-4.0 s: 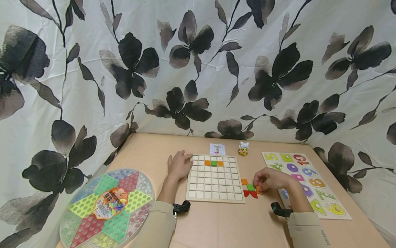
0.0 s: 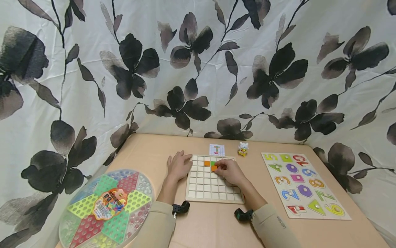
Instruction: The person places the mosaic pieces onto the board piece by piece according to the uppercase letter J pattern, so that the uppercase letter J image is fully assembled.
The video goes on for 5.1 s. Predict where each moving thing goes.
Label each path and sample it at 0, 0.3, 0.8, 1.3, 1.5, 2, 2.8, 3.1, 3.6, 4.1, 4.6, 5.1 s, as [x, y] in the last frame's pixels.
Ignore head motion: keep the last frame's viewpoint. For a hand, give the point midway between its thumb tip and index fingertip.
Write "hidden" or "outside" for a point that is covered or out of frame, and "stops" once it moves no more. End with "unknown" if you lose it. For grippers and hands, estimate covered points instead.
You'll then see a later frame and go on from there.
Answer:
right hand: [213, 169] [213, 170] [213, 170] [213, 171] [213, 170] [214, 168] [223, 163] [226, 163] [233, 164] [241, 173] [246, 183] [247, 188]

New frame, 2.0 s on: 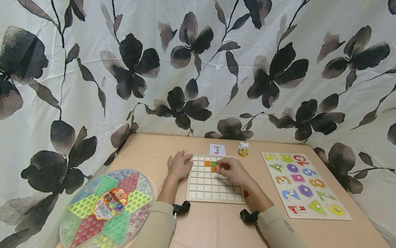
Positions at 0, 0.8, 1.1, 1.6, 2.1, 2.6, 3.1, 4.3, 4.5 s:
right hand: [215, 168] [224, 163] [227, 163] [234, 164] [242, 173] [246, 183] [247, 188] stops

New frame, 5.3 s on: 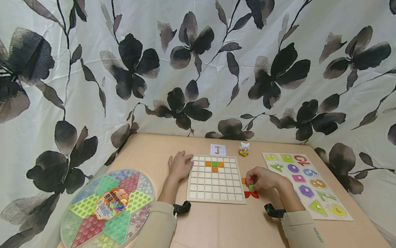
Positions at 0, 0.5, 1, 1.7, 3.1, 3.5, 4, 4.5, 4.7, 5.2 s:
green square tile: [251, 187] [250, 187] [247, 183] [239, 173] [224, 163] [219, 166] [216, 169] [216, 174] stops
right hand: [249, 190] [248, 188] [245, 181] [239, 173] [224, 164] [220, 167] [217, 170] [216, 175] stops

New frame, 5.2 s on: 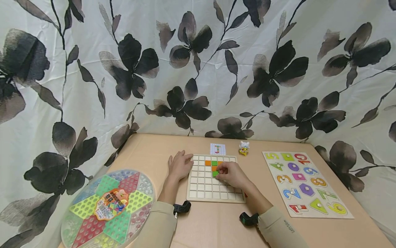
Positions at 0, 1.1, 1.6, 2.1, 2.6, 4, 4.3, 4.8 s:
right hand: [215, 176] [215, 174] [219, 170] [225, 166] [233, 165] [242, 181] [242, 181] [243, 178]

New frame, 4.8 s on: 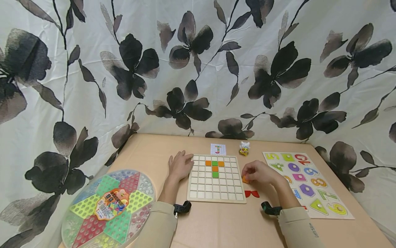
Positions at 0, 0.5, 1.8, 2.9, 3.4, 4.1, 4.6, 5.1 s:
orange square tile: [245, 179] [242, 174] [226, 172] [217, 179] stops
right hand: [243, 178] [241, 173] [225, 174] [216, 181] [216, 182] [215, 183] [215, 183] [219, 178]

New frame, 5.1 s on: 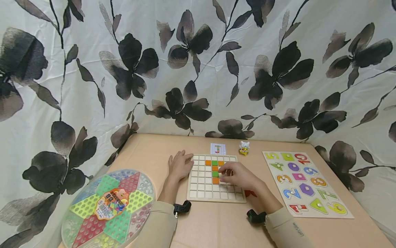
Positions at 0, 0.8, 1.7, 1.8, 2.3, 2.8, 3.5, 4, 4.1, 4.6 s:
right hand: [218, 178] [230, 171] [241, 179] [242, 181] [246, 189] [247, 194] [246, 191] stops

